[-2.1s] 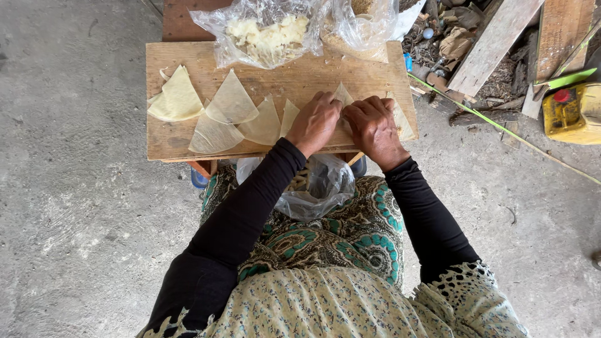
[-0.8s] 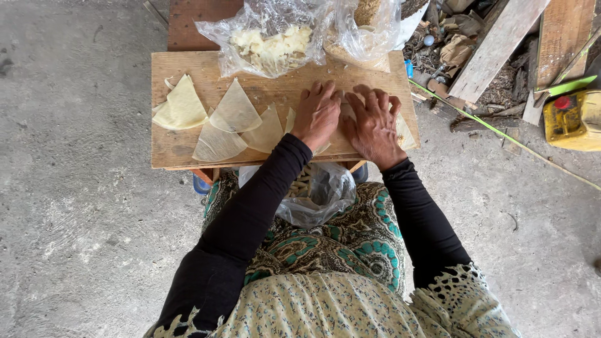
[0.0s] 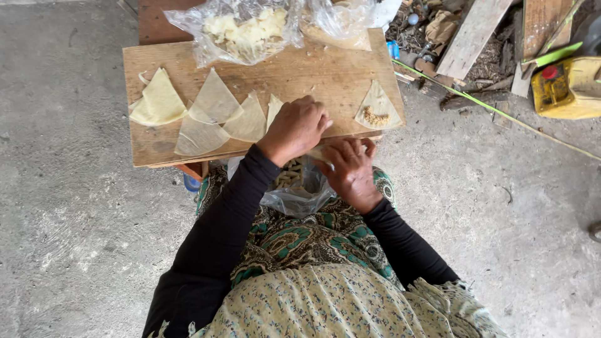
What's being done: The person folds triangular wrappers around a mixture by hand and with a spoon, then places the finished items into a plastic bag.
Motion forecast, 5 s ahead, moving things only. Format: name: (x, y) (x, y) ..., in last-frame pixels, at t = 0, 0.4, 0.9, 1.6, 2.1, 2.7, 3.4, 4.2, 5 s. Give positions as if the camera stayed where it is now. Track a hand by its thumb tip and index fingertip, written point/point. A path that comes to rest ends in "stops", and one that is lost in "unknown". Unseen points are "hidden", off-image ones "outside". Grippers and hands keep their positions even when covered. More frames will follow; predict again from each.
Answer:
filled triangular wrapper: (377, 109) (377, 109) (385, 107) (382, 101) (382, 97) (382, 93) (380, 91) (383, 96) (375, 84)
left hand: (328, 122)/(314, 127) (350, 116)/(345, 115) (357, 113)/(354, 110) (360, 113)/(365, 103) (358, 119)/(359, 116) (360, 115)/(359, 107) (357, 113)/(358, 108) (359, 116)/(360, 103) (356, 96)/(356, 83)
right hand: (313, 161)/(324, 149) (392, 118)/(397, 117) (384, 120)/(392, 120) (386, 124)/(378, 113) (381, 120)/(378, 112) (381, 120)/(378, 111) (376, 119)/(377, 111) (376, 120)/(385, 95) (369, 92)/(374, 72)

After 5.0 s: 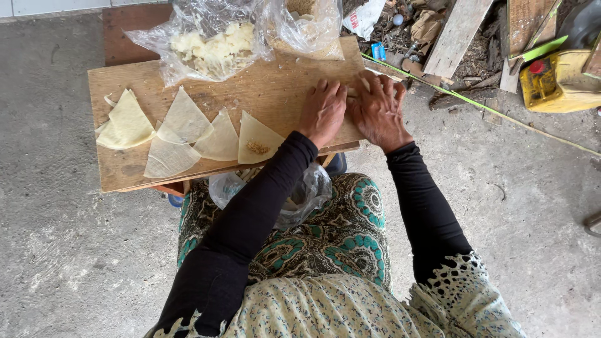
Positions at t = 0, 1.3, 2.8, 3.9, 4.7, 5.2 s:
filled triangular wrapper: (256, 141) (263, 142) (266, 144) (279, 130) stops
left hand: (340, 102)/(340, 90) (256, 157)/(248, 163) (255, 156)/(251, 149) (268, 154)/(266, 151) (283, 145)/(278, 145) (281, 142)/(281, 143)
right hand: (352, 99)/(356, 79) (295, 144)/(302, 139) (297, 146)/(299, 139) (283, 157)/(283, 151) (294, 137)/(297, 139) (292, 141)/(294, 141)

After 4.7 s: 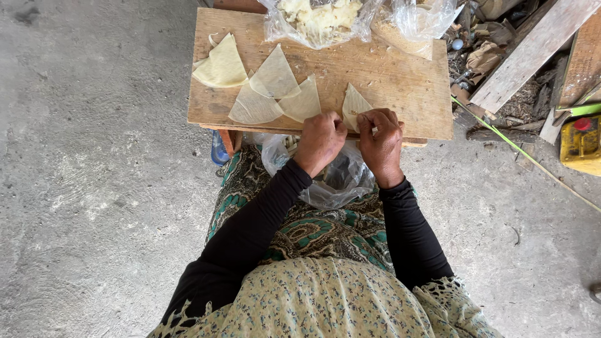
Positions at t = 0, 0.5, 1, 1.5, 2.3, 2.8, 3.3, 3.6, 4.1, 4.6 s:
filled triangular wrapper: (355, 107) (356, 107) (359, 115) (361, 115) (363, 106) (363, 104) (364, 102) (366, 104) (371, 115) (368, 121)
left hand: (345, 124)/(339, 123) (348, 119)/(346, 121) (346, 120)/(341, 127) (347, 119)/(342, 122) (377, 126)/(372, 124) (374, 123)/(371, 121) (370, 122)/(368, 120) (367, 122)/(363, 120) (363, 123)/(359, 119) (348, 143)/(342, 148)
right hand: (361, 118)/(363, 120) (359, 121)/(361, 121) (384, 119)/(386, 116) (382, 130)/(389, 122) (389, 125)/(389, 121) (380, 126)/(384, 120) (381, 125)/(385, 121) (385, 125)/(390, 120) (392, 123)/(399, 108) (390, 123)/(394, 117)

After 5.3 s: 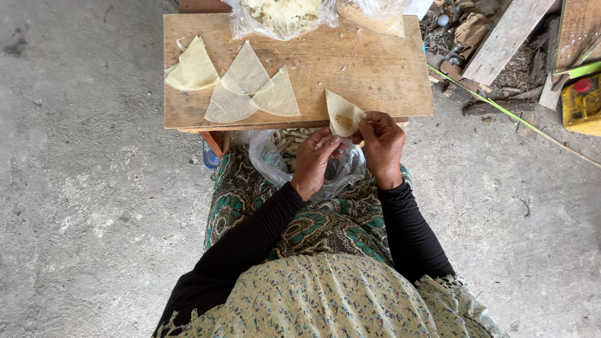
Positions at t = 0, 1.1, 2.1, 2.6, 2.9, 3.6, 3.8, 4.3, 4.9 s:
filled triangular wrapper: (343, 115) (343, 119) (364, 143) (338, 94) (331, 93) (334, 92) (331, 97) (332, 100) (325, 99)
pale triangular wrapper: hidden (329, 132) (286, 167) (299, 104) (283, 92) (274, 84) stops
left hand: (336, 138)/(341, 131) (325, 131)/(327, 133) (282, 161)/(280, 164) (288, 87)/(290, 93) (263, 71)/(260, 80) (326, 110)/(331, 94) (320, 115)/(323, 103) (320, 118)/(323, 110) (317, 113)/(320, 99)
right hand: (363, 121)/(363, 117) (359, 125)/(359, 122) (378, 143)/(379, 139) (346, 97)/(348, 99) (333, 107)/(344, 102) (333, 112)/(348, 102) (335, 116)/(349, 100) (354, 103)/(357, 100) (343, 111)/(340, 103)

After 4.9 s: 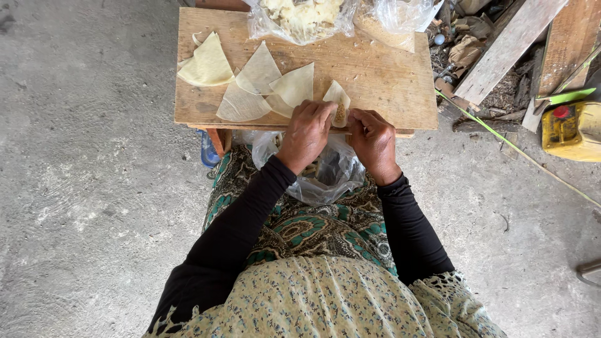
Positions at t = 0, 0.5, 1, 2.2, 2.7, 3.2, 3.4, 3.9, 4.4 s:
left hand: (328, 117)/(333, 104) (330, 111)/(324, 109) (325, 115)/(329, 106) (331, 114)/(328, 111) (326, 114)/(326, 114) (330, 123)/(331, 115) (331, 126)/(331, 118) (329, 129)/(328, 116) (327, 113)/(330, 94)
right hand: (354, 117)/(351, 109) (347, 121)/(352, 115) (352, 122)/(345, 114) (344, 116)/(344, 107) (345, 113)/(345, 113) (343, 119)/(342, 115) (345, 117)/(346, 112) (341, 124)/(343, 105) (338, 106)/(340, 86)

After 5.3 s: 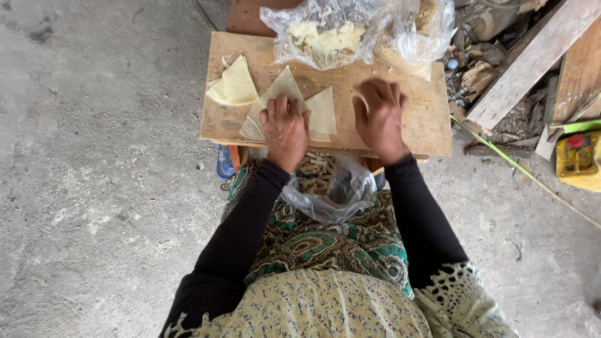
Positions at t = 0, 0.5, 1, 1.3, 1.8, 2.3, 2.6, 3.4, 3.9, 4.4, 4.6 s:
pale triangular wrapper: (321, 112) (321, 112) (321, 112) (321, 112) (309, 117) (309, 121) (311, 123) (309, 117) stops
translucent triangular wrapper: (253, 126) (253, 126) (253, 126) (253, 126) (280, 120) (267, 127) (267, 127) (363, 127) (348, 128) (350, 131) (343, 133)
left hand: (308, 114)/(298, 105) (306, 119)/(302, 117) (299, 119)/(297, 112) (298, 124)/(299, 113) (276, 123)/(278, 117) (257, 133)/(250, 122) (254, 138)/(240, 125) (355, 126)/(356, 118) (339, 139)/(339, 136) stops
right hand: (359, 99)/(357, 91) (349, 73)/(335, 65) (333, 108)/(325, 92) (338, 101)/(323, 90) (333, 140)/(323, 125) (336, 120)/(318, 102) (336, 122)/(324, 108) (410, 142)/(411, 125) (360, 127)/(354, 103) (375, 114)/(358, 103) (359, 134)/(343, 111)

